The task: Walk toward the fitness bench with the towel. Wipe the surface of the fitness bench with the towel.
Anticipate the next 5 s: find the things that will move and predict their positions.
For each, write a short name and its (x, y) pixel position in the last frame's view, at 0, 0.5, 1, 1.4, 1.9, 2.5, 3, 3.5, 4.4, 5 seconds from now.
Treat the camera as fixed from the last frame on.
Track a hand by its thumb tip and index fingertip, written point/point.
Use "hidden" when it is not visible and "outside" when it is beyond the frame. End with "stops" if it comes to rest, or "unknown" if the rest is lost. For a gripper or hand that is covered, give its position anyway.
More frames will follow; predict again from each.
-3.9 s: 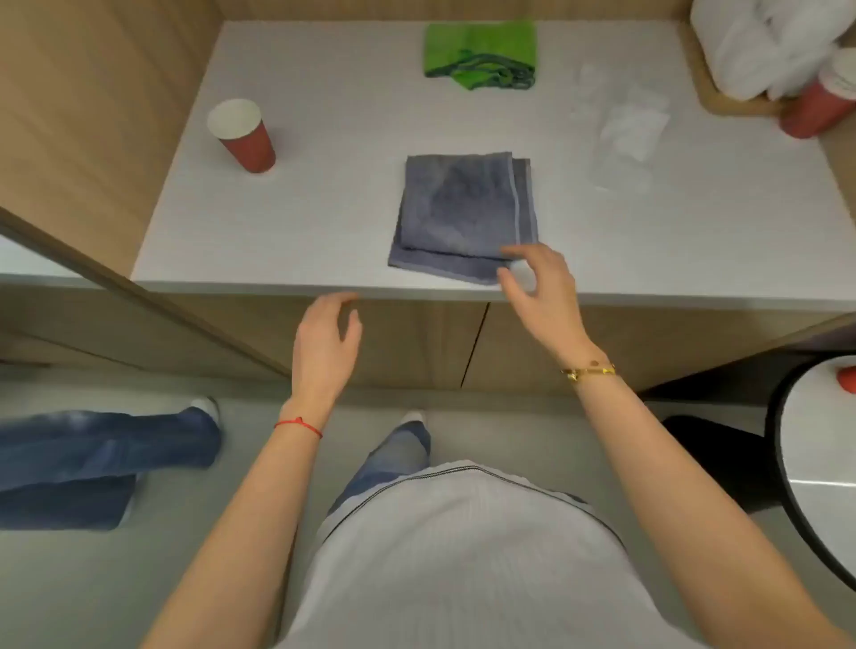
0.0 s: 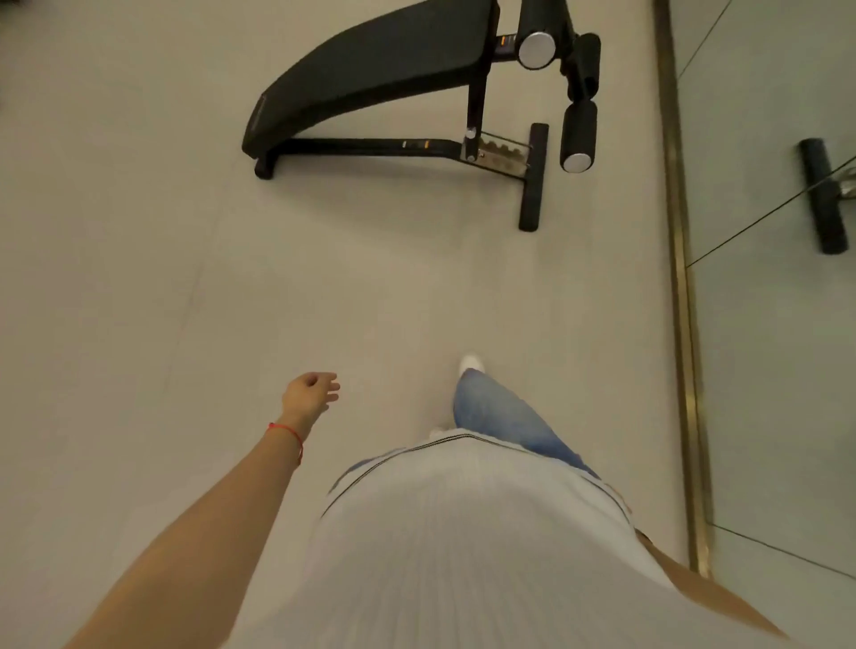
gray towel: hidden (558, 208) (494, 57) outside (471, 9) outside (483, 10) (483, 19) outside outside
left hand: (327, 376)/(337, 378) (352, 262)/(356, 274) (331, 115)/(338, 127) outside (397, 9)/(397, 10) (413, 35)/(409, 26) (436, 27)/(435, 12) (436, 23)/(434, 8) (413, 15)/(400, 4) (423, 16)/(420, 1)

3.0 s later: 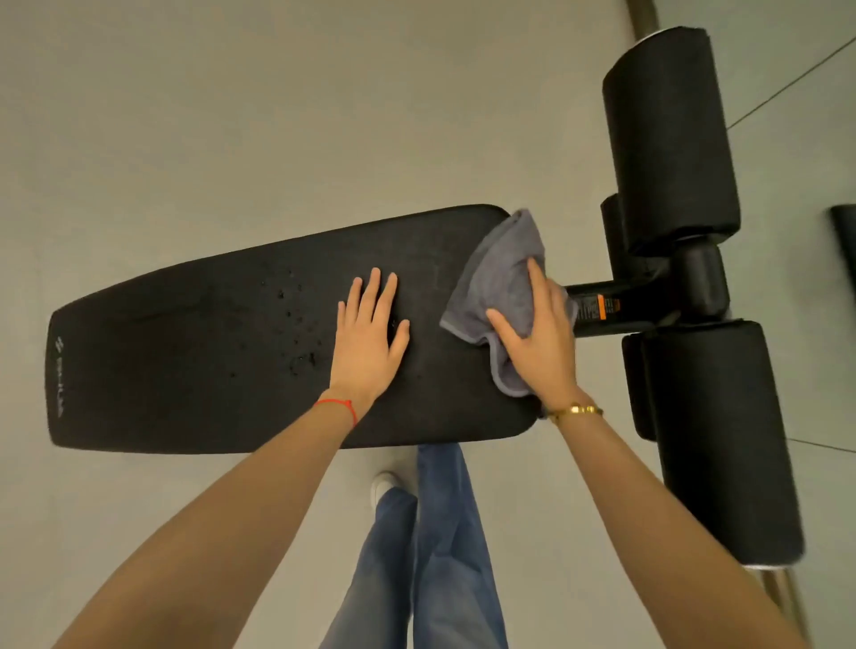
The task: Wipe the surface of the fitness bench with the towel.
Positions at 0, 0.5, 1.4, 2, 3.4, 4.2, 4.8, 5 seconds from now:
gray towel: (510, 302) (515, 326) (401, 231) (475, 219) (443, 368) (407, 299) (381, 379) (409, 404)
left hand: (403, 321)/(390, 278) (403, 316)/(386, 272) (338, 276)/(299, 244) (364, 290)/(345, 247) (331, 357)/(321, 317) (295, 359)/(285, 325) (287, 366)/(277, 332) (285, 369)/(276, 333)
right hand: (488, 308)/(533, 260) (497, 331)/(541, 288) (361, 227)/(375, 219) (464, 217)/(488, 183) (409, 399)/(410, 343) (364, 318)/(376, 261) (341, 400)/(350, 337) (375, 413)/(378, 359)

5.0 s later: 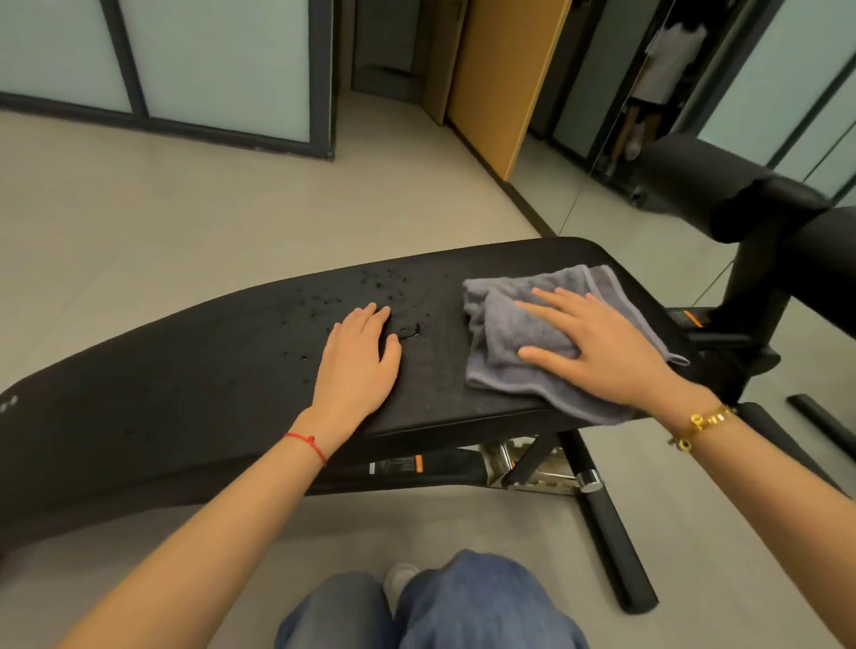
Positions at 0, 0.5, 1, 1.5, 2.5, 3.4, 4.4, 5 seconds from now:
gray towel: (562, 337) (468, 348) (465, 346) (458, 336) (470, 317) (455, 270) (520, 297) (506, 280)
left hand: (393, 333)/(385, 303) (333, 348)/(325, 318) stops
right hand: (521, 349)/(517, 298) (440, 375)/(424, 323) (437, 373)/(421, 322) (427, 360)/(417, 312) (428, 337)/(427, 293) (414, 278)/(425, 250) (485, 305)/(483, 268) (465, 284)/(472, 255)

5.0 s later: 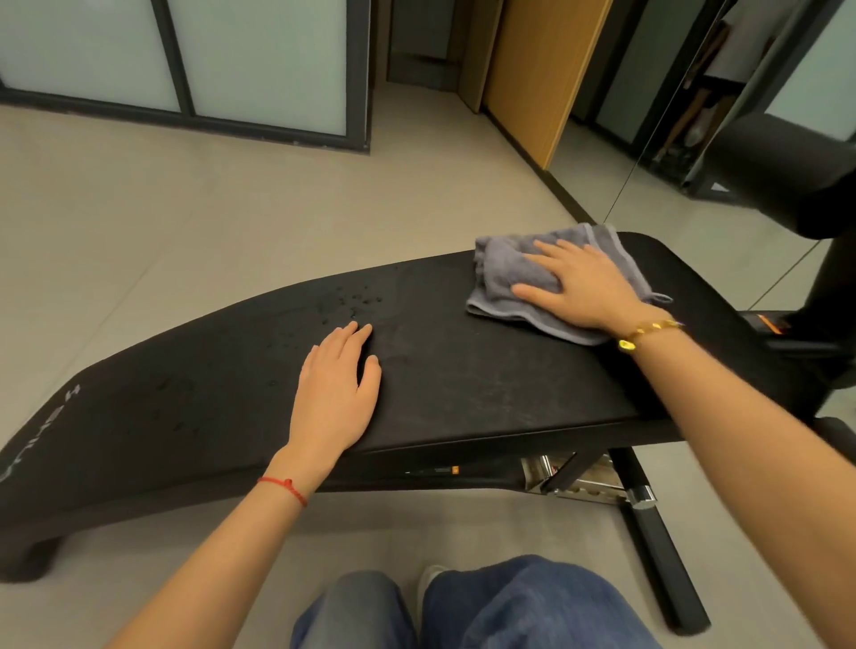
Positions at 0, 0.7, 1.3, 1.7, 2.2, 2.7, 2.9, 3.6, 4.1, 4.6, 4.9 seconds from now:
gray towel: (556, 281) (484, 297) (513, 301) (517, 284) (470, 314) (456, 333) (454, 280) (473, 331) (474, 302) (463, 288) (472, 348)
left hand: (370, 353)/(366, 321) (370, 354)/(365, 321) (371, 353)/(365, 319) (365, 353)/(354, 316) (314, 363)/(304, 332) stops
right hand: (512, 286)/(519, 253) (444, 317)/(446, 275) (467, 328)/(469, 277) (474, 296)/(477, 257) (438, 339)/(432, 293) (428, 362)/(417, 309) (411, 298)/(422, 259) (433, 358)/(430, 308) (424, 323)/(432, 278) (416, 307)/(425, 266) (449, 378)/(429, 323)

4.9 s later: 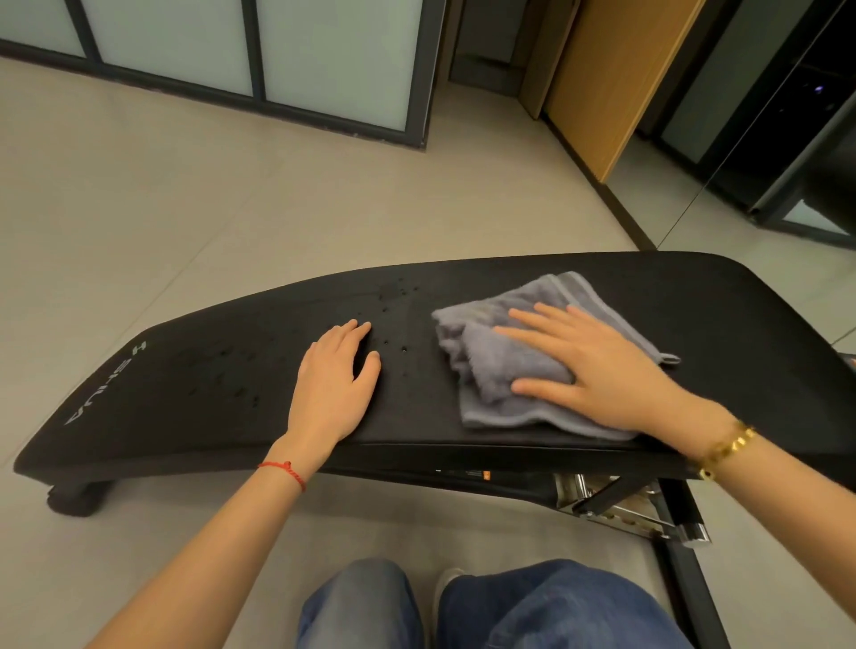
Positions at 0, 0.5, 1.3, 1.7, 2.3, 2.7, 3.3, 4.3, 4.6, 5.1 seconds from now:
gray towel: (542, 356) (512, 360) (558, 297) (590, 338) (557, 306) (509, 364) (529, 370) (520, 309) (563, 355) (504, 363)
right hand: (516, 383)/(497, 325) (494, 396)/(469, 335) (510, 306)/(522, 269) (552, 353)/(547, 304) (515, 318)/(517, 277) (478, 396)/(463, 337) (504, 403)/(483, 342) (470, 325)/(478, 286) (532, 377)/(521, 323) (462, 397)/(457, 340)

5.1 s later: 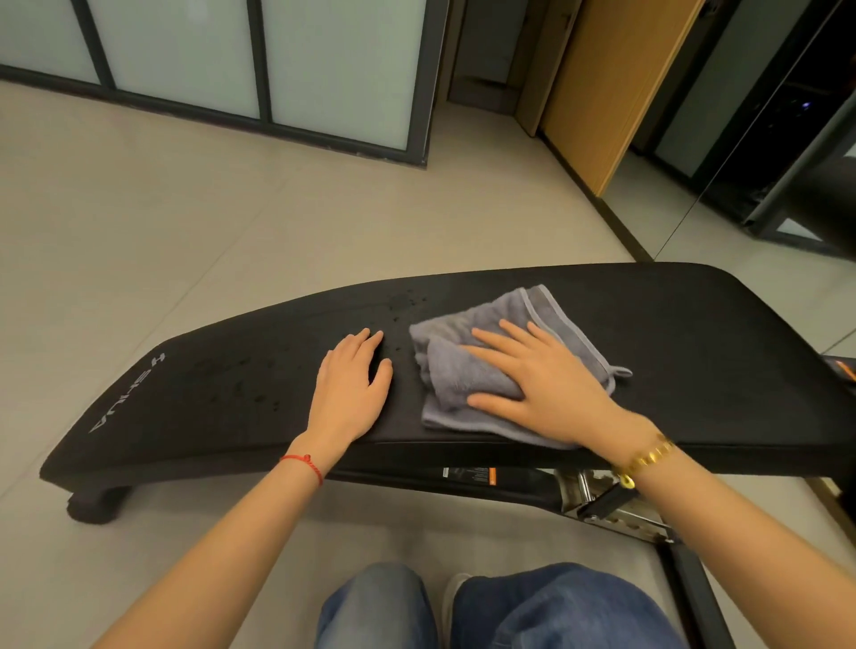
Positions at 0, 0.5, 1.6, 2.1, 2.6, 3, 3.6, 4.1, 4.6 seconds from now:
gray towel: (508, 365) (462, 309) (423, 308) (459, 297) (508, 302) (513, 368) (491, 372) (463, 362) (407, 303)
left hand: (386, 358)/(378, 329) (327, 363)/(321, 337) (324, 362)/(321, 335) (325, 362)/(320, 334) (324, 362)/(320, 335) (324, 362)/(319, 336) (323, 364)/(320, 337) (324, 363)/(319, 337) (297, 369)/(294, 342)
right hand: (471, 397)/(464, 345) (417, 330)/(427, 292) (385, 330)/(392, 294) (418, 312)/(429, 277) (466, 315)/(474, 279) (484, 399)/(470, 343) (457, 404)/(448, 347) (426, 394)/(421, 340) (366, 326)/(367, 290)

